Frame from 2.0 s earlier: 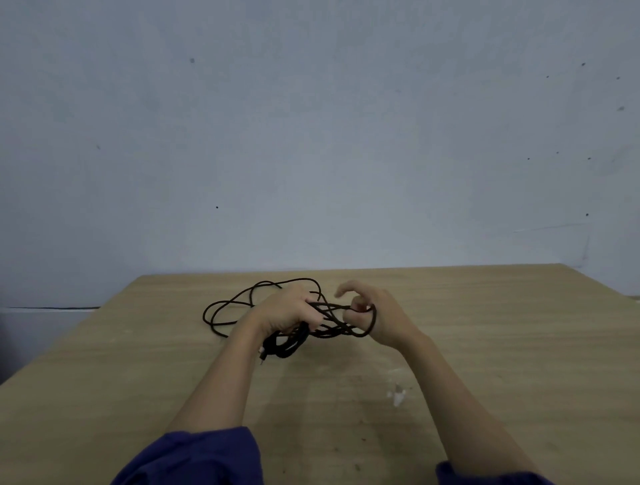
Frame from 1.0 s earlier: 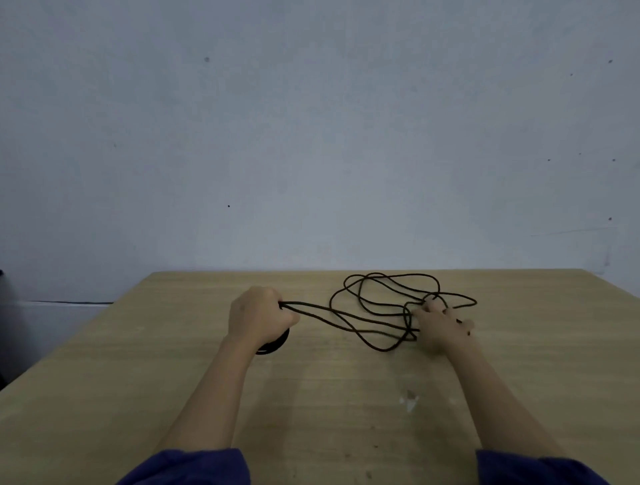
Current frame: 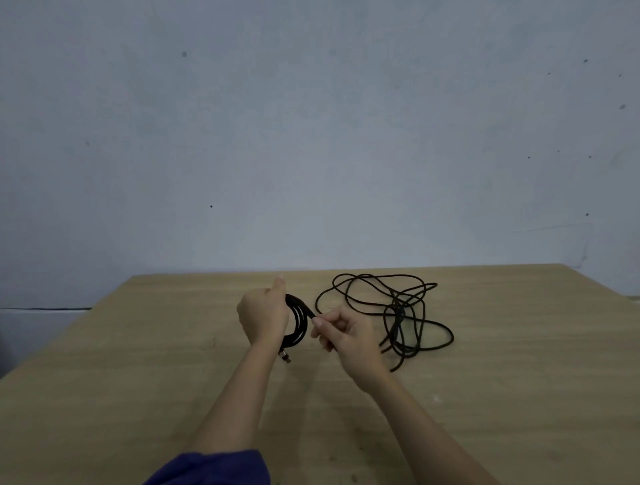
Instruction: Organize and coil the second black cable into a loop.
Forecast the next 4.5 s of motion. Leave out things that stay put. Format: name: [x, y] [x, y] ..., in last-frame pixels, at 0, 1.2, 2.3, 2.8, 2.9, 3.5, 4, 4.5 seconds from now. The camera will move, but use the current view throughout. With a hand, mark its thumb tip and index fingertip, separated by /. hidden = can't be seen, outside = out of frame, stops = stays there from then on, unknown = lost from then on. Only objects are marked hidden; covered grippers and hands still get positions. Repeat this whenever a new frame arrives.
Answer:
black cable: [301, 318] [328, 305] [390, 291] [345, 311] [345, 312] [339, 335] [269, 316] [281, 321]
left hand: [276, 280]/[278, 309] [277, 259]/[278, 274] [331, 317]/[342, 318] [331, 292]/[343, 294] [331, 275]/[343, 291] [339, 303]/[326, 310] [278, 280]/[253, 296] [278, 283]/[262, 307]
right hand: [315, 320]/[315, 326] [325, 266]/[322, 266] [421, 269]/[419, 268] [349, 287]/[344, 291] [343, 285]/[337, 291] [343, 299]/[334, 264] [377, 295]/[386, 299] [383, 329]/[382, 322]

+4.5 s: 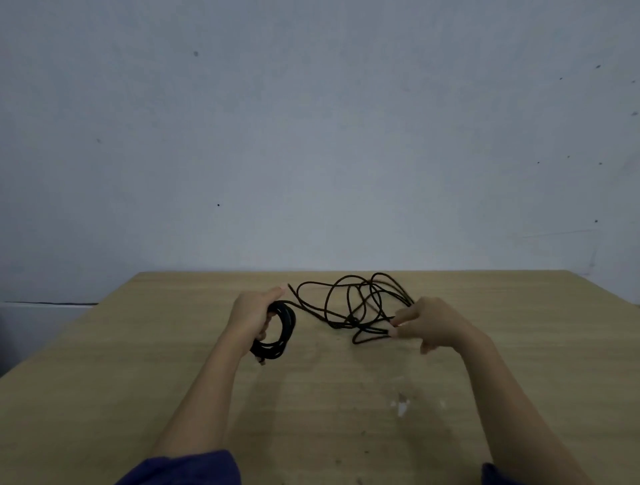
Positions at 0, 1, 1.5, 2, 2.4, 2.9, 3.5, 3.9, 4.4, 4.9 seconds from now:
black cable: [287, 321] [278, 328] [306, 339] [269, 318] [238, 307] [242, 302] [284, 307] [274, 295] [287, 286] [308, 297]
left hand: [285, 283]/[269, 306] [283, 304]/[265, 323] [317, 313]/[286, 322] [258, 278]/[252, 313] [206, 280]/[206, 295] [210, 277]/[220, 294] [262, 276]/[261, 303] [247, 262]/[239, 287] [255, 257]/[251, 280] [283, 268]/[274, 284]
right hand: [389, 331]/[388, 324] [428, 331]/[430, 301] [372, 318]/[378, 315] [350, 298]/[353, 300] [393, 321]/[394, 318] [426, 334]/[427, 305] [328, 310]/[341, 268] [319, 303]/[320, 291] [324, 292]/[320, 281] [333, 310]/[342, 320]

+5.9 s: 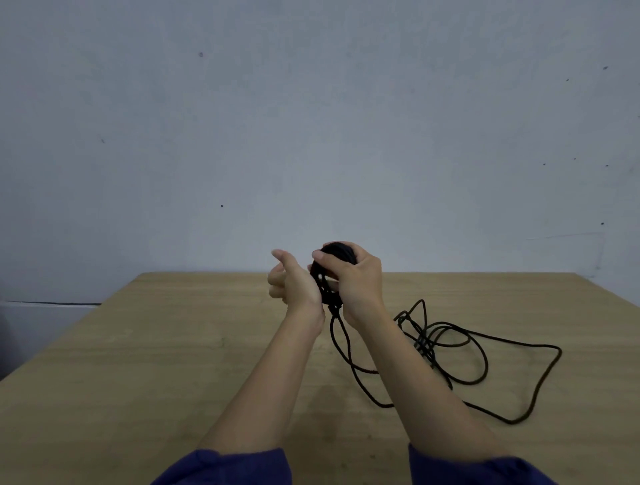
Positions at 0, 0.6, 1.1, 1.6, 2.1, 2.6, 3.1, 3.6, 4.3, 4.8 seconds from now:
black cable: [328, 284] [365, 275] [344, 300] [343, 277] [350, 342] [323, 326] [295, 323] [306, 337] [279, 316] [293, 296]
left hand: [277, 249]/[286, 258] [347, 293]/[358, 293] [330, 295]/[334, 285] [342, 264]/[350, 276] [376, 314]/[359, 310] [336, 306]/[315, 300] [297, 298]/[276, 307] [313, 311]/[292, 318] [282, 285]/[268, 305] [270, 270]/[263, 286]
right hand: [314, 255]/[321, 251] [377, 239]/[383, 243] [352, 266]/[359, 268] [335, 269]/[335, 269] [323, 277]/[336, 286] [426, 236]/[436, 238] [404, 285]/[414, 341] [342, 269]/[352, 280] [348, 300]/[366, 305] [320, 348]/[317, 346]

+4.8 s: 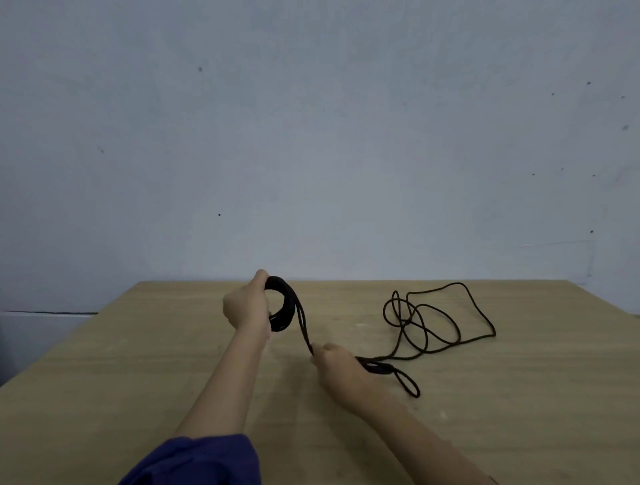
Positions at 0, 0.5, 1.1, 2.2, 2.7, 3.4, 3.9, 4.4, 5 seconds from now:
black cable: [289, 304] [317, 319] [333, 282] [384, 290] [355, 315] [336, 347] [338, 337] [328, 322] [258, 314]
left hand: [266, 278]/[259, 294] [308, 259]/[315, 288] [309, 251]/[280, 253] [285, 290]/[292, 287] [322, 305]/[332, 301] [336, 300]/[335, 303] [355, 326]/[340, 309] [338, 306]/[333, 301] [266, 296]/[258, 295]
right hand: [315, 355]/[313, 353] [294, 264]/[300, 270] [304, 268]/[322, 298] [414, 255]/[408, 264] [375, 274]/[370, 285] [335, 296]/[337, 280] [368, 269]/[377, 267] [356, 302]/[378, 281] [458, 257]/[456, 257]

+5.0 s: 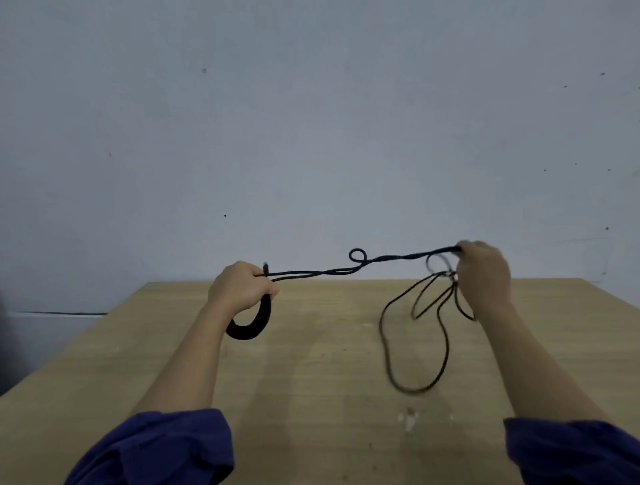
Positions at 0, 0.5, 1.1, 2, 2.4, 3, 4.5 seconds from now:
black cable: [263, 315] [291, 334] [256, 342] [239, 361] [239, 365] [261, 343] [324, 307]
left hand: [271, 297]/[262, 295] [298, 310]/[289, 311] [254, 314]/[251, 319] [226, 322]/[226, 335] [229, 325]/[226, 334] [267, 319]/[260, 321] [277, 246]/[306, 259]
right hand: [466, 256]/[464, 256] [400, 328]/[378, 301] [378, 332]/[366, 327] [371, 338]/[370, 335] [411, 335]/[396, 319] [319, 296]/[325, 293] [301, 293]/[300, 280]

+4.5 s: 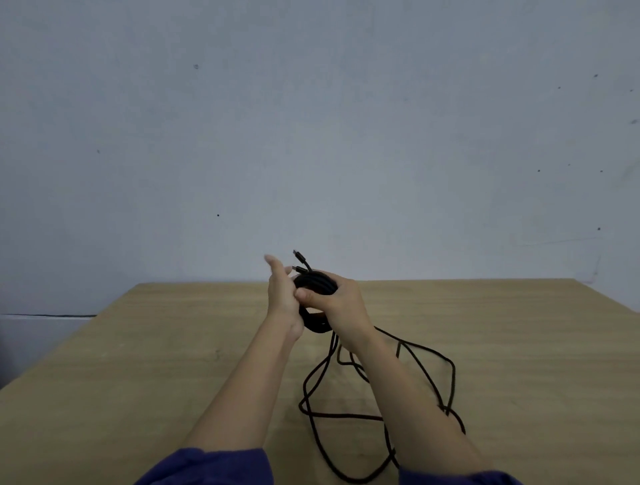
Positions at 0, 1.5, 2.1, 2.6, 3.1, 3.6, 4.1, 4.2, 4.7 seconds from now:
black cable: [319, 310] [370, 311] [335, 335] [333, 345] [339, 373] [304, 376] [287, 344] [294, 343] [292, 333]
left hand: [271, 247]/[301, 261] [340, 314]/[379, 369] [319, 297]/[355, 317] [358, 310]/[349, 326] [339, 352]/[330, 350] [323, 366]/[314, 358] [299, 326]/[283, 328] [305, 328]/[287, 328] [305, 312]/[283, 313]
right hand: [295, 295]/[295, 282] [386, 281]/[393, 284] [341, 307]/[347, 308] [325, 330]/[325, 347] [338, 342]/[302, 322] [385, 300]/[397, 300] [387, 357]/[409, 321] [365, 344]/[382, 317] [335, 308]/[340, 310]

